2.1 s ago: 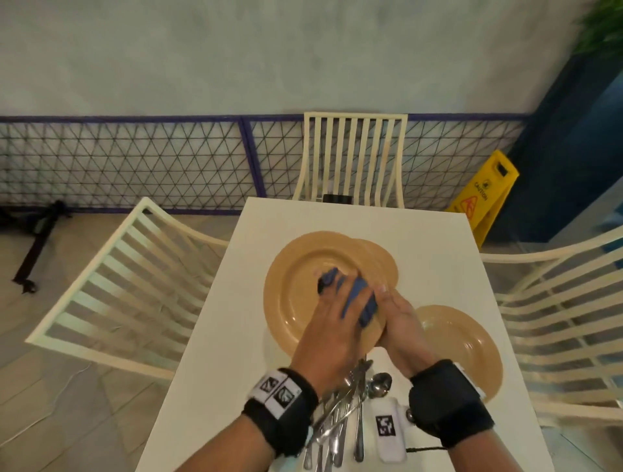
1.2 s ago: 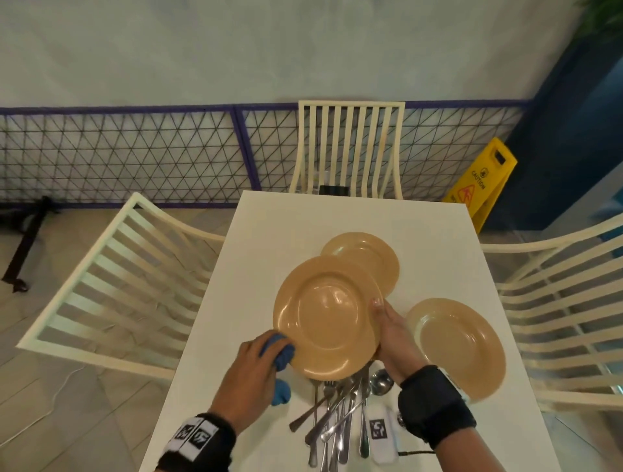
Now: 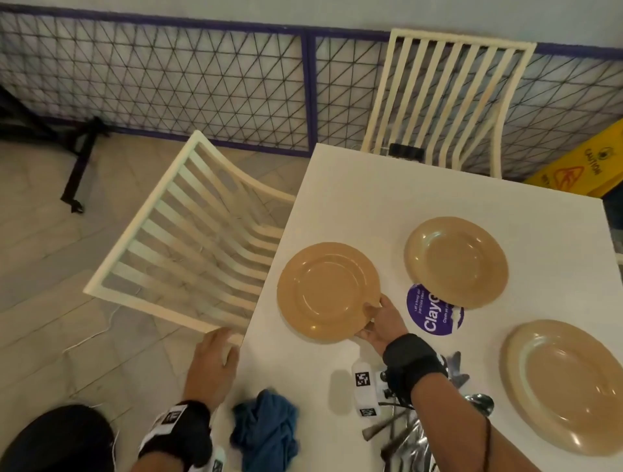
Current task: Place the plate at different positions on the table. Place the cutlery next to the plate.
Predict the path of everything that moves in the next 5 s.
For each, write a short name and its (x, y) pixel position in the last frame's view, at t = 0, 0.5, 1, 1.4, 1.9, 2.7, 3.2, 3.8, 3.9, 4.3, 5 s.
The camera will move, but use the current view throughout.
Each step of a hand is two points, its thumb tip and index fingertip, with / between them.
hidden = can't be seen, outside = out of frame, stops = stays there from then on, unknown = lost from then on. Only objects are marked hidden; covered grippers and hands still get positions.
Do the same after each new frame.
tan plate: (329, 291) (322, 267) (322, 256) stops
tan plate: (456, 262) (456, 262) (456, 262) (456, 262) (454, 260) (453, 208) stops
tan plate: (567, 386) (567, 386) (567, 386) (567, 386) (567, 386) (567, 386) (567, 386) (550, 365) (550, 353) (548, 315) (562, 317)
left hand: (232, 353)/(237, 335) (301, 309)/(301, 295) (300, 297)/(301, 280) (345, 304)/(351, 292) (454, 314)/(457, 294) (450, 247)/(453, 229) (507, 302)/(511, 299) (527, 416)/(529, 393) (537, 401)/(535, 380) (551, 358)/(551, 339) (582, 352)/(579, 337)
right hand: (364, 308)/(362, 292) (353, 291)/(353, 278) (351, 284)/(357, 274) (402, 293)/(398, 287) (484, 316)/(477, 298) (479, 263)/(471, 239) (532, 300)/(525, 282) (556, 449)/(568, 420) (562, 428)/(570, 405) (570, 387)/(573, 363) (585, 392)/(590, 364)

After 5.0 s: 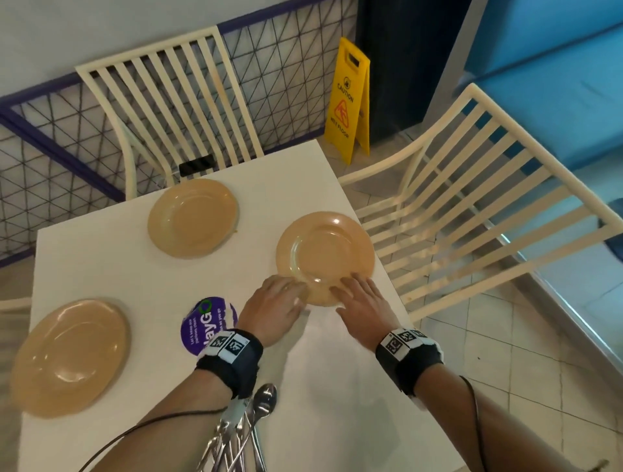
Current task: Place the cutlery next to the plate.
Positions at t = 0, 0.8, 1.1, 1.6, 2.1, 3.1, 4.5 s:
metal spoon: hidden (240, 451) (228, 451) (144, 463) (43, 394) (64, 298) (71, 298)
left hand: (304, 300)/(306, 283) (179, 449)/(183, 422) outside/(197, 446) outside (2, 424)/(8, 411) (35, 314)/(40, 307) (185, 419)/(194, 394)
right hand: (342, 320)/(336, 294) (273, 390)/(269, 389) (272, 391)/(264, 393) (215, 402)/(212, 401) (107, 363)/(115, 354) (111, 282)/(105, 281) (241, 405)/(240, 399)

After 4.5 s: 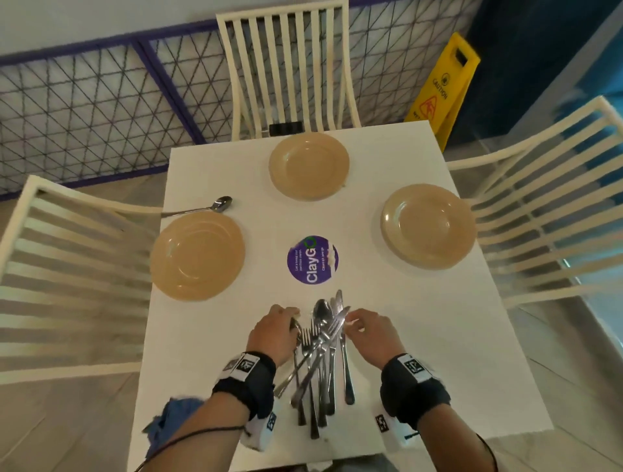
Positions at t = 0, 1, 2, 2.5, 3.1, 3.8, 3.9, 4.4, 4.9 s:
metal spoon: (297, 368) (243, 277) (288, 197) (309, 155) (363, 158) (356, 157) stops
left hand: (294, 325)/(299, 310) (205, 246)/(217, 234) (286, 212)/(291, 210) (311, 165)/(311, 159) (365, 142)/(361, 122) (357, 144)/(352, 139) (357, 144)/(352, 137) (405, 190)/(408, 176) (410, 243)/(398, 213)
right hand: (348, 324)/(343, 321) (271, 303)/(276, 295) (293, 182)/(293, 178) (314, 192)/(313, 187) (367, 182)/(367, 178) (359, 177)/(365, 170) (360, 175)/(366, 168) (430, 174)/(430, 169) (469, 250)/(475, 230)

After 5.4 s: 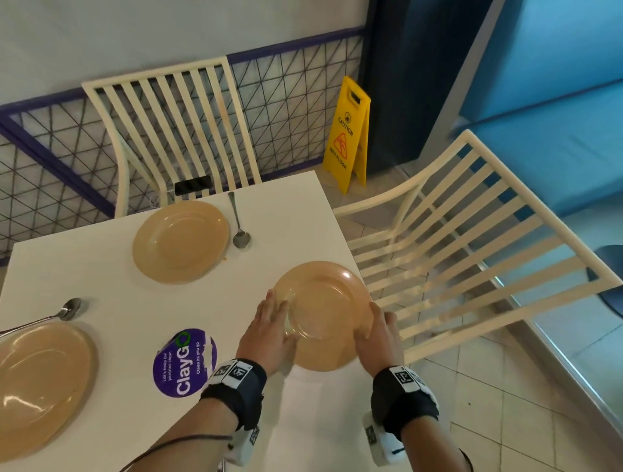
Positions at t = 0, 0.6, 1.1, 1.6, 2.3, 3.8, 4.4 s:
metal spoon: hidden outside outside outside (148, 397) (313, 387) (297, 274)
left hand: (297, 331)/(286, 297) (170, 431)/(168, 400) outside outside (132, 419)/(140, 388) (269, 409)/(276, 393) (250, 290)/(256, 278)
right hand: (361, 330)/(372, 303) (254, 409)/(248, 395) (190, 445)/(195, 427) (196, 413)/(197, 413) (134, 397)/(121, 394) (367, 375)/(362, 375) (334, 266)/(337, 262)

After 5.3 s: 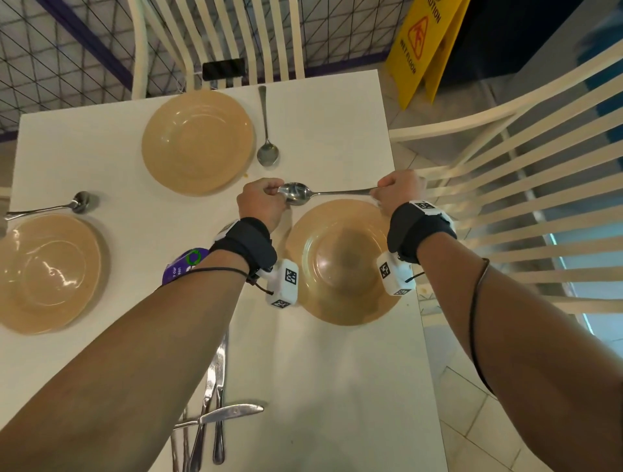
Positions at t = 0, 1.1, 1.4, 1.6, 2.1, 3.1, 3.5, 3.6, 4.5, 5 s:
metal table knife: (209, 417) (209, 417) (200, 413) (197, 416) (128, 431) (45, 383) (44, 385) stops
metal fork: (161, 423) (161, 423) (161, 423) (161, 423) (161, 423) (161, 423) (161, 423) (161, 423) (161, 423) (146, 414)
left hand: (282, 199)/(283, 186) (144, 418)/(155, 402) (153, 438)/(161, 422) (144, 438)/(154, 423) (78, 460)/(102, 434) outside outside/(2, 387) outside/(1, 383) (143, 434)/(155, 415) (107, 440)/(122, 424)
right hand: (374, 191)/(377, 190) (215, 415)/(213, 399) (229, 416)/(220, 398) (225, 416)/(219, 396) (159, 434)/(142, 427) (79, 373)/(87, 367) (76, 376)/(84, 366) (74, 378)/(83, 365) (194, 370)/(197, 360) (180, 395)/(174, 405)

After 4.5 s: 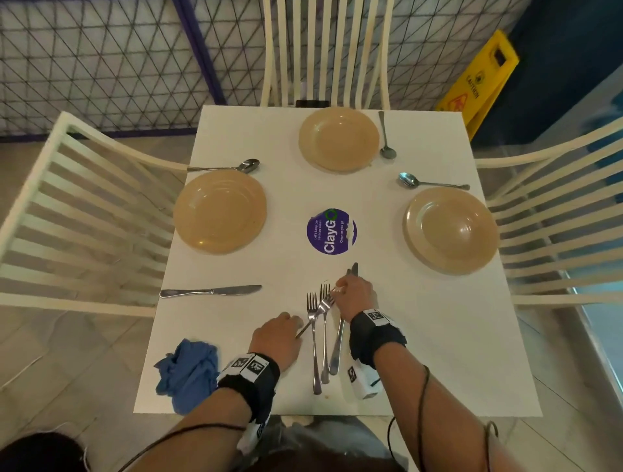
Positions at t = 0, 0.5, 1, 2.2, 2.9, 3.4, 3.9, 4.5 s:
metal fork: (308, 324) (309, 311) (220, 269) (211, 267) stops
metal fork: (314, 345) (314, 345) (314, 345) (314, 345) (314, 345) (317, 345) (285, 280) (282, 191)
left hand: (300, 331)/(301, 323) (284, 323)/(288, 318) (180, 279)/(183, 271) (172, 266)/(177, 258) (303, 307)/(301, 295) (313, 297)/(314, 298) (271, 243)/(283, 239) (258, 223)/(268, 218)
right hand: (337, 290)/(336, 286) (344, 295)/(340, 301) (266, 264)/(263, 268) (259, 263)/(263, 267) (334, 287)/(331, 278) (338, 292)/(334, 281) (300, 288)/(302, 282) (302, 172)/(304, 167)

